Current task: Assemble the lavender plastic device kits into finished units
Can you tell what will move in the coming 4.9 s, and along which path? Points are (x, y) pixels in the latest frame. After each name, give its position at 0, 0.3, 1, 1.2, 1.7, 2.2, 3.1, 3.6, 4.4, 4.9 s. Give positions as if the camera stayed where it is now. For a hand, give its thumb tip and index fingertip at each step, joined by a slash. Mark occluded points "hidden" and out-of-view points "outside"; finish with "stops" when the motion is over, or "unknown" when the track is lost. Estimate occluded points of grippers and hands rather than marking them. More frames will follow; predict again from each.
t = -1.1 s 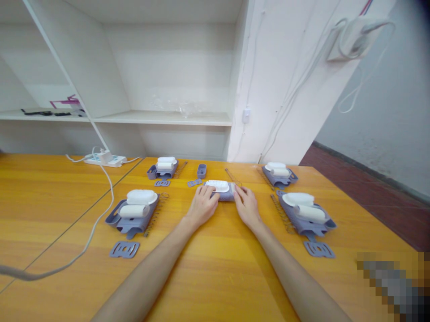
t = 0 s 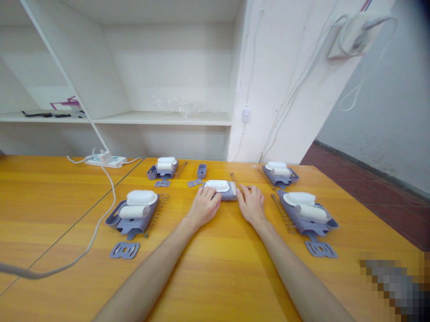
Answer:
lavender housing with white oval top: (220, 190) (220, 189) (220, 187) (220, 186) (222, 183) (221, 179) stops
long metal spring: (236, 182) (237, 182) (237, 183) (238, 184) (241, 187) (241, 185) (246, 179) (242, 179) (233, 182) (232, 183)
slotted lavender plate: (195, 183) (195, 183) (195, 183) (195, 183) (195, 183) (195, 183) (200, 185) (203, 190) (214, 195) (216, 194)
left hand: (219, 200)/(220, 199) (218, 199)/(219, 198) (219, 200)/(218, 201) (221, 202)/(221, 200) (217, 199)/(216, 193) (219, 201)/(216, 186) (209, 194)/(202, 185) (208, 194)/(204, 193) (215, 197)/(217, 195) (213, 194)/(216, 185)
right hand: (238, 192)/(240, 186) (240, 192)/(239, 189) (242, 192)/(241, 194) (241, 192)/(242, 193) (239, 195)/(241, 197) (239, 197)/(236, 187) (249, 193)/(251, 183) (247, 193)/(250, 183) (240, 194)/(239, 191) (238, 194)/(239, 186)

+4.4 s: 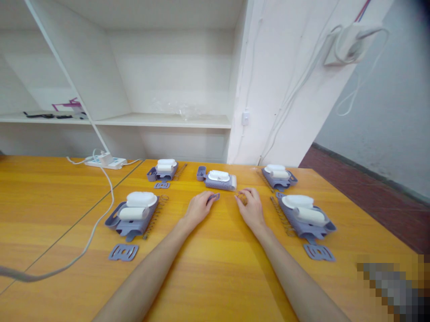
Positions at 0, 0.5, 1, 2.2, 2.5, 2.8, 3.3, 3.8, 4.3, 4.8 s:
long metal spring: (232, 184) (231, 185) (240, 182) (247, 181) (248, 185) (249, 194) (242, 200) (237, 203) stops
left hand: (215, 199)/(217, 197) (212, 196)/(215, 188) (217, 202)/(222, 196) (217, 198)/(218, 192) (217, 196)/(216, 194) (218, 198)/(217, 195) (219, 204)/(220, 196) (223, 206)/(224, 193) stops
right hand: (239, 197)/(238, 194) (238, 196)/(239, 189) (235, 195)/(235, 193) (235, 194)/(239, 189) (233, 196)/(239, 193) (230, 198)/(235, 193) (226, 204)/(228, 197) (225, 204)/(225, 199) stops

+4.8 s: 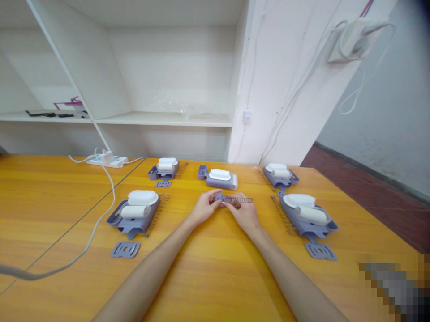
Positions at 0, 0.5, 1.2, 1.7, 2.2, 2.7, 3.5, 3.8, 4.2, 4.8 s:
long metal spring: (236, 199) (238, 201) (241, 198) (241, 198) (241, 199) (238, 206) (233, 209) (236, 207) (237, 207) (233, 205)

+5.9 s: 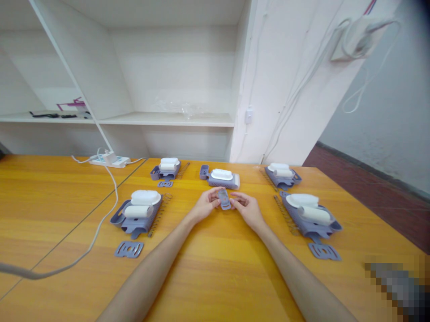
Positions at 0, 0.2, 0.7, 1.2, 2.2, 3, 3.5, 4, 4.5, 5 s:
long metal spring: (224, 199) (225, 201) (226, 206) (229, 207) (234, 194) (237, 192) (237, 191) (245, 187) (245, 187) (251, 191)
slotted lavender plate: (224, 199) (225, 201) (225, 204) (225, 205) (225, 200) (221, 203) (232, 179) (250, 175) (251, 174) (261, 177)
small lavender end cap: (204, 172) (204, 172) (204, 172) (204, 172) (204, 172) (204, 172) (204, 172) (204, 172) (203, 180) (227, 202)
left hand: (225, 201)/(225, 190) (226, 203)/(227, 191) (227, 204)/(228, 192) (226, 205)/(228, 194) (226, 201)/(225, 190) (220, 200)/(223, 196) (200, 186)/(200, 181) (202, 185)/(201, 174) (207, 183)/(199, 184) (228, 210)/(222, 200)
right hand: (231, 200)/(229, 195) (229, 201)/(228, 196) (230, 202)/(228, 197) (229, 202)/(228, 198) (226, 203)/(224, 196) (235, 206)/(227, 197) (238, 202)/(233, 188) (237, 199)/(238, 184) (240, 198)/(243, 182) (244, 196)/(256, 181)

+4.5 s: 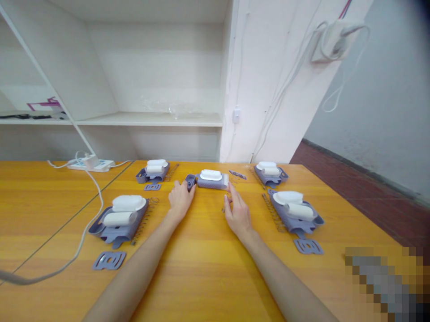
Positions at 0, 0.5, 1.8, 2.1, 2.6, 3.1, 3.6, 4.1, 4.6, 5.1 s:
long metal spring: (232, 188) (238, 191) (230, 193) (228, 193) stops
slotted lavender plate: (238, 174) (248, 176) (237, 182) (233, 182) (230, 184) (227, 185) (228, 186) (230, 186) (229, 185) (227, 183)
small lavender end cap: (191, 182) (214, 204) (219, 204) stops
left hand: (196, 185)/(187, 186) (217, 211)/(211, 201) (222, 210)/(220, 194) stops
right hand: (228, 199)/(230, 183) (232, 196)/(243, 181) (227, 198)/(231, 184) (226, 199)/(228, 186) (224, 201)/(225, 189) (224, 201)/(224, 192) (224, 201)/(224, 197) (224, 201)/(224, 197) (223, 200)/(224, 193) (223, 200)/(223, 191)

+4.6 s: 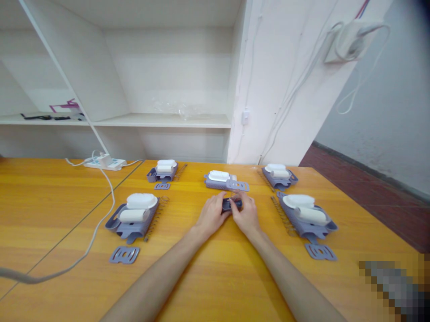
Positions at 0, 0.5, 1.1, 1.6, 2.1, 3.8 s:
slotted lavender plate: (238, 186) (236, 185) (236, 182) (236, 181) (251, 188) hidden
small lavender end cap: (230, 205) (230, 205) (230, 205) (230, 204) (220, 198) hidden
left hand: (229, 210)/(227, 194) (229, 211)/(227, 194) (229, 211)/(228, 196) (231, 210)/(226, 200) (222, 196)/(219, 190) unknown

